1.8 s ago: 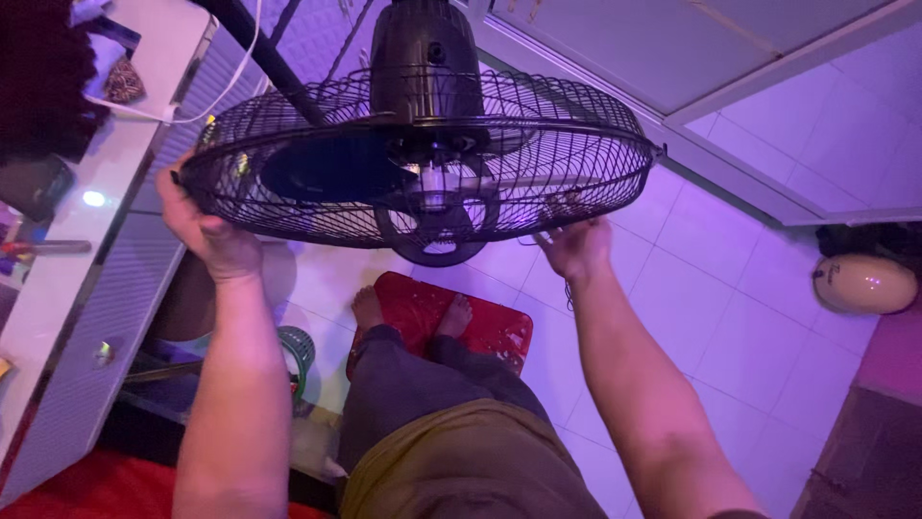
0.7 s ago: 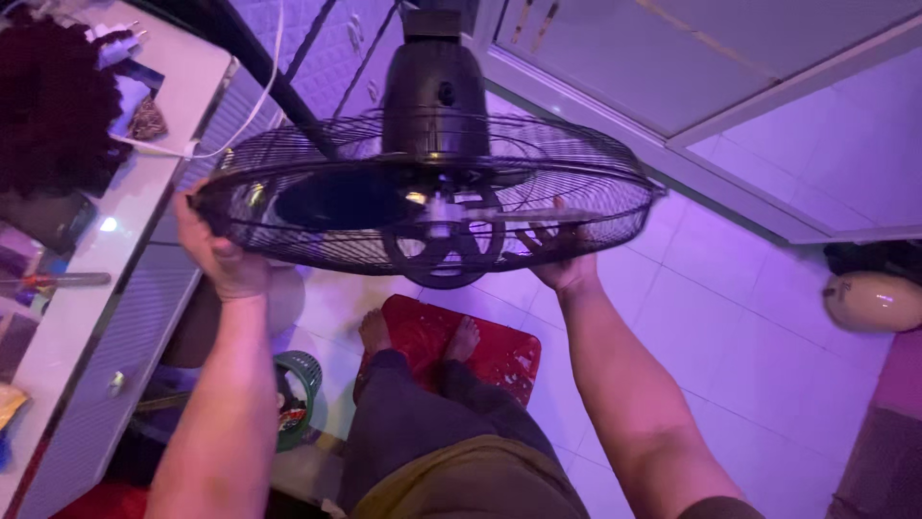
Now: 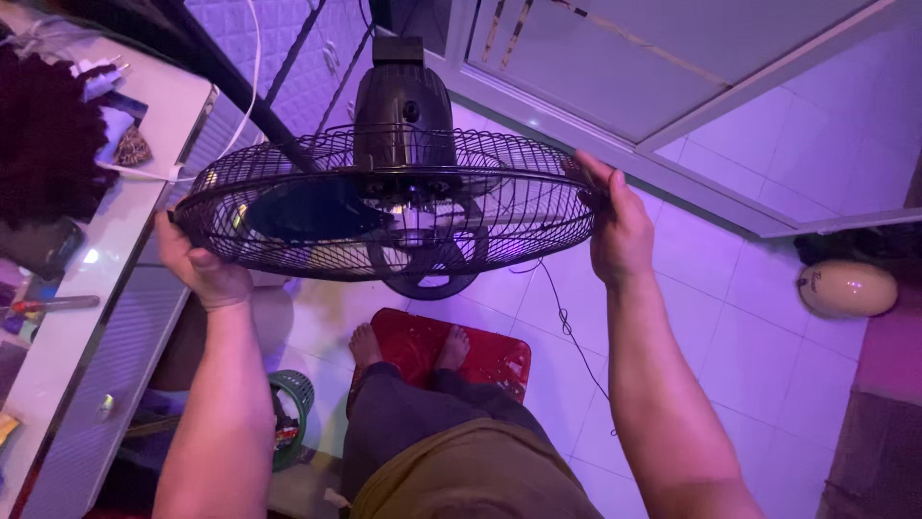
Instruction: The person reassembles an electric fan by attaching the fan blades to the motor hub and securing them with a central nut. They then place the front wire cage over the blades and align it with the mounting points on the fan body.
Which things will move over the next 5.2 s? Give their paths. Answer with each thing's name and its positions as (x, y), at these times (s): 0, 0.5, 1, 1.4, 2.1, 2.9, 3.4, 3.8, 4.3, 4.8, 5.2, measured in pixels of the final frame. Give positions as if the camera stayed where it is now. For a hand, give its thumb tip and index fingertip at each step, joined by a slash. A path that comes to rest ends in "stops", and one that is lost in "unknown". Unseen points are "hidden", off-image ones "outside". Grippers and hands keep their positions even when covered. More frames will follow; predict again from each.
black wire fan cage: (389, 223) (392, 227) (401, 238) (406, 237) (459, 236) (454, 227) (418, 235) (419, 233) (419, 236) (411, 238) (403, 235)
left hand: (200, 262)/(198, 195) (197, 264)/(198, 201) (194, 267)/(200, 205) (187, 270)/(194, 212) (288, 253)/(297, 237) (291, 254)/(288, 245) (166, 201)/(213, 175) (184, 210)/(219, 186) (187, 221)/(209, 191) (222, 231)/(290, 203) (222, 224)/(283, 205)
right hand: (621, 171)/(580, 154) (651, 191)/(624, 169) (555, 225)/(519, 216) (551, 228)/(516, 212) (603, 220)/(557, 211) (600, 214)/(557, 206) (654, 180)/(608, 171) (639, 162)/(593, 168) (641, 156)/(597, 163) (421, 179)/(436, 138) (459, 168)/(461, 117)

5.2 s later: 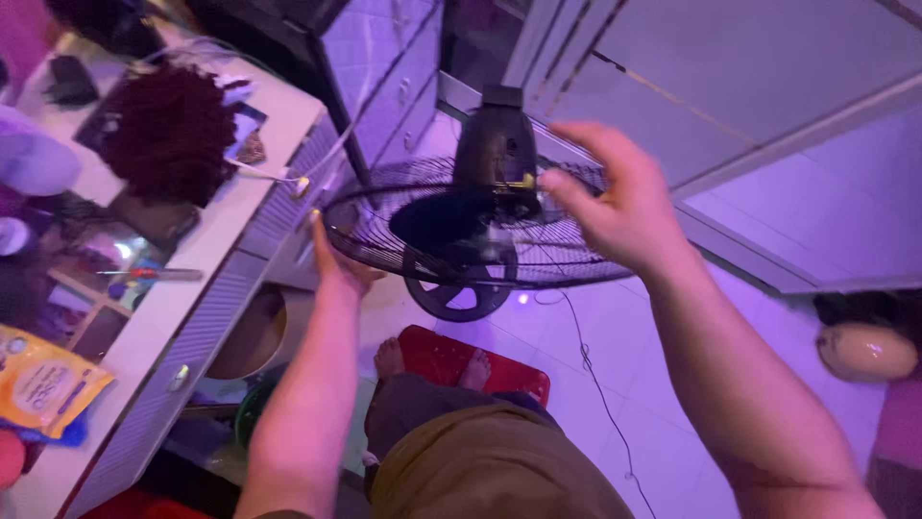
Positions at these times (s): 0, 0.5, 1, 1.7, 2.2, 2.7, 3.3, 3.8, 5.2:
black wire fan cage: (483, 238) (473, 243) (478, 237) (468, 242) (473, 241) (470, 256) (499, 251) (480, 253) (483, 256)
left hand: (317, 215)/(365, 206) (295, 199)/(314, 179) (309, 200)/(318, 187) (295, 207)/(310, 188) (304, 198)/(319, 190) (289, 215)/(298, 182) (311, 208)/(306, 185) (289, 207)/(317, 196) (325, 224)/(339, 214)
right hand: (564, 180)/(566, 141) (676, 237)/(634, 220) (667, 224)/(634, 207) (597, 259)/(586, 254) (595, 257)/(585, 250) (549, 273)/(518, 255) (538, 271)/(494, 254) (683, 211)/(635, 208) (673, 215)/(622, 215)

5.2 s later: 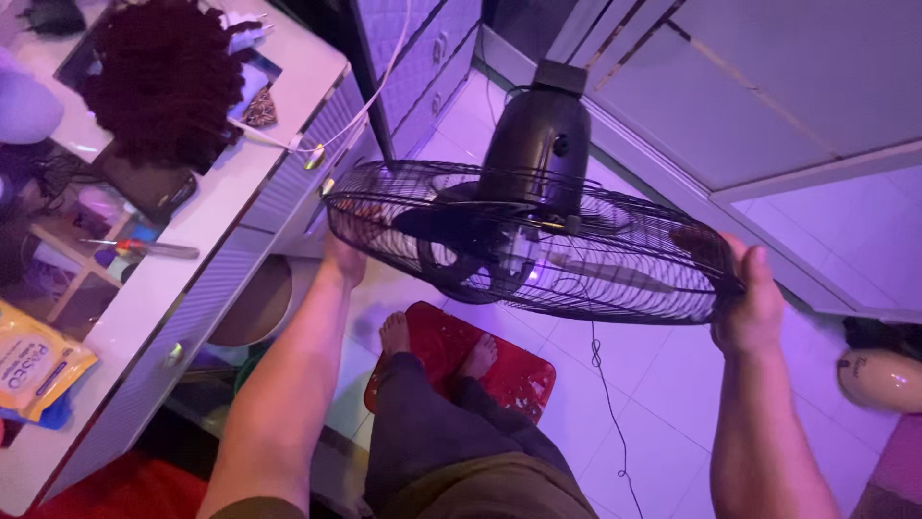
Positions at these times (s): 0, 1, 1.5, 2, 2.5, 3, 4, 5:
black wire fan cage: (526, 259) (547, 273) (537, 250) (580, 232) (592, 221) (592, 206) (552, 211) (552, 211)
left hand: (352, 199)/(367, 188) (463, 225)/(420, 164) (339, 185)/(358, 163) (410, 126)/(420, 140) (448, 98)/(453, 113) (446, 94)/(447, 94) (408, 269)/(359, 205) (373, 421)/(355, 347)
right hand: (766, 251)/(695, 235) (602, 235)/(611, 180) (761, 264)/(717, 241) (756, 294)/(725, 270) (760, 300)/(736, 274) (770, 280)/(733, 255) (621, 370)/(656, 363) (468, 445)/(524, 424)

